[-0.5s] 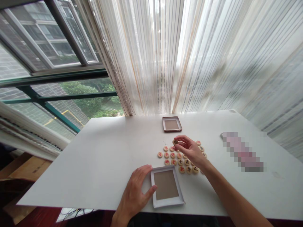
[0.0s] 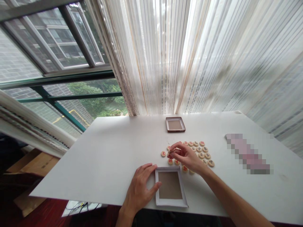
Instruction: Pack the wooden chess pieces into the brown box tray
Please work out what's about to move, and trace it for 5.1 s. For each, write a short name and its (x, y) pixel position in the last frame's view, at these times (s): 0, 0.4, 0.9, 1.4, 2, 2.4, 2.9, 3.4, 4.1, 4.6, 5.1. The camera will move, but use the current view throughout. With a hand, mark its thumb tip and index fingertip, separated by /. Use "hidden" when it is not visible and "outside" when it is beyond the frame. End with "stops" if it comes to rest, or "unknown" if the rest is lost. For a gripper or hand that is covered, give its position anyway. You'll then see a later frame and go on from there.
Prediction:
round wooden chess piece with black character: (170, 153) (164, 166) (161, 172) stops
left hand: (158, 182)/(157, 166) (159, 182)/(157, 166) (154, 178)/(157, 166) stops
right hand: (171, 154)/(171, 152) (164, 167)/(164, 167) (165, 175)/(160, 174) (162, 174)/(159, 176) (160, 173)/(159, 174) (160, 175)/(160, 175) (161, 174)/(160, 174) (161, 174)/(160, 175) (161, 176)/(160, 176) (161, 176)/(161, 176) (178, 150)/(175, 151)

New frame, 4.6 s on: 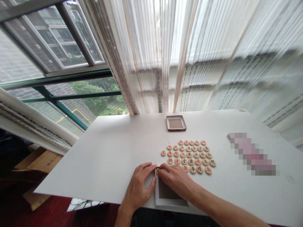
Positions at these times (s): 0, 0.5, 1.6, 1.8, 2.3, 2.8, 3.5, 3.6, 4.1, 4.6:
round wooden chess piece with black character: (200, 148) (200, 148) (200, 148) (202, 149) (202, 148) (192, 138) (163, 161) (163, 160) (164, 160) (166, 159)
right hand: (161, 175)/(160, 175) (178, 149)/(175, 150) (199, 147)/(200, 149) (199, 148)/(200, 149) (199, 147)/(201, 147) (193, 142)/(190, 135) (166, 165)/(163, 161) (165, 166)/(162, 162) (165, 164)/(164, 161) (165, 163)/(167, 162)

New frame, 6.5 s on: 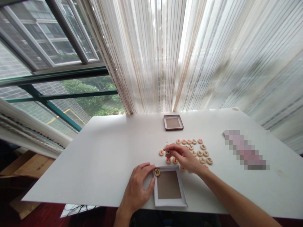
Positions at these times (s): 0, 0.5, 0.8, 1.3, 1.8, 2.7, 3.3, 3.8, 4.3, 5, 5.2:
round wooden chess piece with black character: (168, 152) (169, 152) (168, 152) (168, 151) (169, 149) (163, 170) stops
right hand: (169, 151)/(165, 150) (168, 154)/(165, 150) (169, 154)/(167, 154) (171, 152)/(167, 151) (170, 152)/(166, 148) (162, 172)/(159, 171) (163, 173)/(161, 173) (163, 171)/(165, 174) (165, 173)/(166, 175) (167, 164)/(167, 166) (176, 151)/(175, 152)

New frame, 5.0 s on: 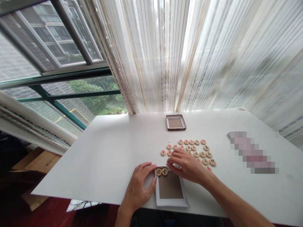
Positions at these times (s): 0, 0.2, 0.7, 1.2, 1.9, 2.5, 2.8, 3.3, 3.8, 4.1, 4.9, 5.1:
round wooden chess piece with black character: (206, 148) (206, 148) (206, 148) (206, 148) (212, 145) (186, 139) (170, 143) (168, 144) (170, 143) (170, 144) stops
left hand: (154, 177)/(158, 166) (153, 177)/(157, 166) (153, 177)/(157, 166) (153, 177)/(157, 166) (153, 172)/(155, 163) (170, 138)/(172, 140) (170, 145)/(172, 145) (170, 145)/(169, 143) (171, 148)/(170, 143) stops
right hand: (169, 164)/(169, 166) (178, 151)/(177, 152) (207, 140)/(209, 140) (205, 147)/(208, 146) (209, 147)/(208, 144) (185, 144)/(183, 139) (171, 148)/(169, 143) stops

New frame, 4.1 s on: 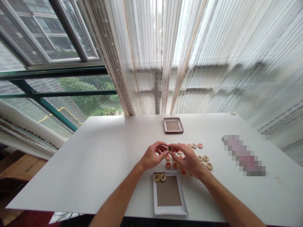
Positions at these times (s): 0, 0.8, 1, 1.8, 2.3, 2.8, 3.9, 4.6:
left hand: (170, 152)/(169, 146) (169, 153)/(169, 148) (169, 153)/(169, 148) (166, 149)/(167, 148) (165, 149)/(166, 148) (155, 170)/(158, 164) (155, 178)/(159, 171) (155, 178)/(159, 171)
right hand: (172, 154)/(169, 147) (171, 154)/(169, 148) (171, 154)/(169, 148) (175, 148)/(173, 146) (174, 151)/(173, 146) (173, 153)/(173, 149) (171, 156)/(171, 149) (171, 156)/(169, 152)

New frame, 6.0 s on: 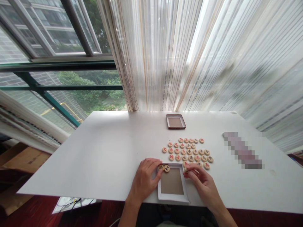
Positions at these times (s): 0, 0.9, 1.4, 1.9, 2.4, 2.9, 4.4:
round wooden chess piece with black character: (185, 171) (174, 171) (172, 171) (172, 171) (173, 171) (172, 168) (171, 169)
right hand: (190, 171)/(188, 169) (175, 172)/(173, 171) (174, 171)/(172, 170) (175, 170)/(173, 170) (176, 174)/(174, 175) (176, 171)/(173, 172) (170, 171)/(169, 170)

